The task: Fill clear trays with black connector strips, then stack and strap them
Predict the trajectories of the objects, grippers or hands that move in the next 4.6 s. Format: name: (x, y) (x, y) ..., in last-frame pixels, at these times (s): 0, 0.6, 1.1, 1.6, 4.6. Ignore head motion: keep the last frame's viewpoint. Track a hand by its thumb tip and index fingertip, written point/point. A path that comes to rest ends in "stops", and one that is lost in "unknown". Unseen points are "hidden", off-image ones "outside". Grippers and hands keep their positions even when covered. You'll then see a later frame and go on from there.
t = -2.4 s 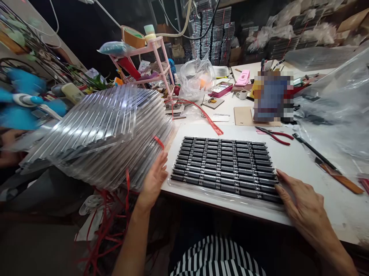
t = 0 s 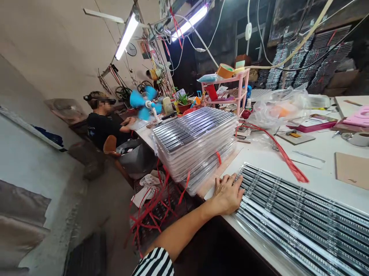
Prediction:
clear tray of black connector strips: (306, 226) outside (348, 221) (305, 247) hidden
clear ribbed plastic tray lid: (306, 222) outside hidden hidden hidden
left hand: (246, 190)/(245, 176) (212, 206)/(234, 200) (232, 165)/(231, 169) (239, 189)/(236, 177) unknown

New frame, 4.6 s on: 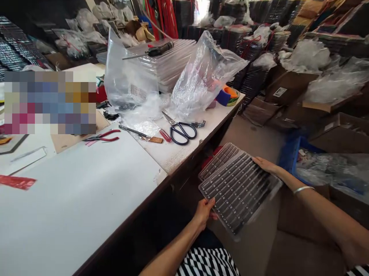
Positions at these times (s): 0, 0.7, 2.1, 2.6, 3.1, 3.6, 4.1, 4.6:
clear tray of black connector strips: (239, 190) (228, 173) hidden hidden hidden hidden hidden hidden
left hand: (218, 196)/(217, 203) (212, 183)/(212, 184) unknown

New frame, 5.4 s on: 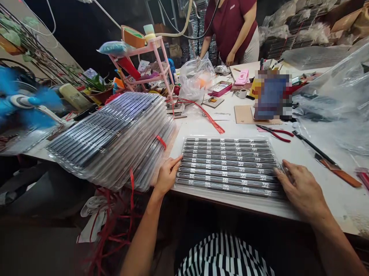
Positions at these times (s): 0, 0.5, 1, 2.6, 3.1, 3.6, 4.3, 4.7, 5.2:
clear tray of black connector strips: (228, 166) (229, 166) (232, 166) (226, 164) (230, 166) (231, 169) (226, 165) (227, 178) (236, 199)
clear ribbed plastic tray lid: (228, 164) (240, 159) (284, 152) outside (310, 170) (245, 168) (226, 164) (228, 176) (237, 198)
left hand: (180, 163)/(183, 156) (173, 161)/(180, 154) (201, 183)/(206, 179) (255, 191)/(256, 192) (258, 195)/(256, 192) (160, 160)/(167, 159) (188, 166)/(186, 154) (175, 180)/(186, 167) (173, 183)/(178, 173)
right hand: (276, 169)/(281, 161) (298, 165)/(297, 149) (347, 179)/(323, 170) outside unknown

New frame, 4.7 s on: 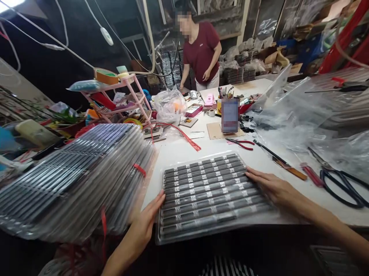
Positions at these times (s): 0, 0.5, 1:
clear tray of black connector strips: (208, 195) (217, 218) (209, 190)
clear ribbed plastic tray lid: (208, 194) (217, 217) hidden
left hand: (156, 212)/(166, 194) (153, 215)/(157, 202) (160, 168)/(159, 179)
right hand: (263, 185)/(244, 175) (286, 214)/(266, 200) (245, 160)/(251, 174)

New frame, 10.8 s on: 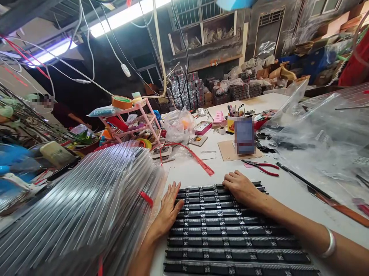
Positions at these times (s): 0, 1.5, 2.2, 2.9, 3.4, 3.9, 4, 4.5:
clear tray of black connector strips: (228, 230) (234, 227) (232, 224) (233, 225) (239, 225) (243, 227) (242, 228) (238, 225)
left hand: (183, 200)/(179, 184) (177, 235)/(170, 212) (191, 233)/(183, 206) (212, 264)/(200, 220) (195, 274)/(172, 229) outside/(179, 229) outside/(179, 227) (179, 249)/(170, 218)
right hand: (227, 183)/(227, 189) (297, 232)/(286, 211) (304, 230)/(291, 212) (305, 230)/(293, 214) (304, 232)/(294, 215) (303, 234)/(296, 215) (303, 233)/(295, 214) (305, 229)/(296, 213)

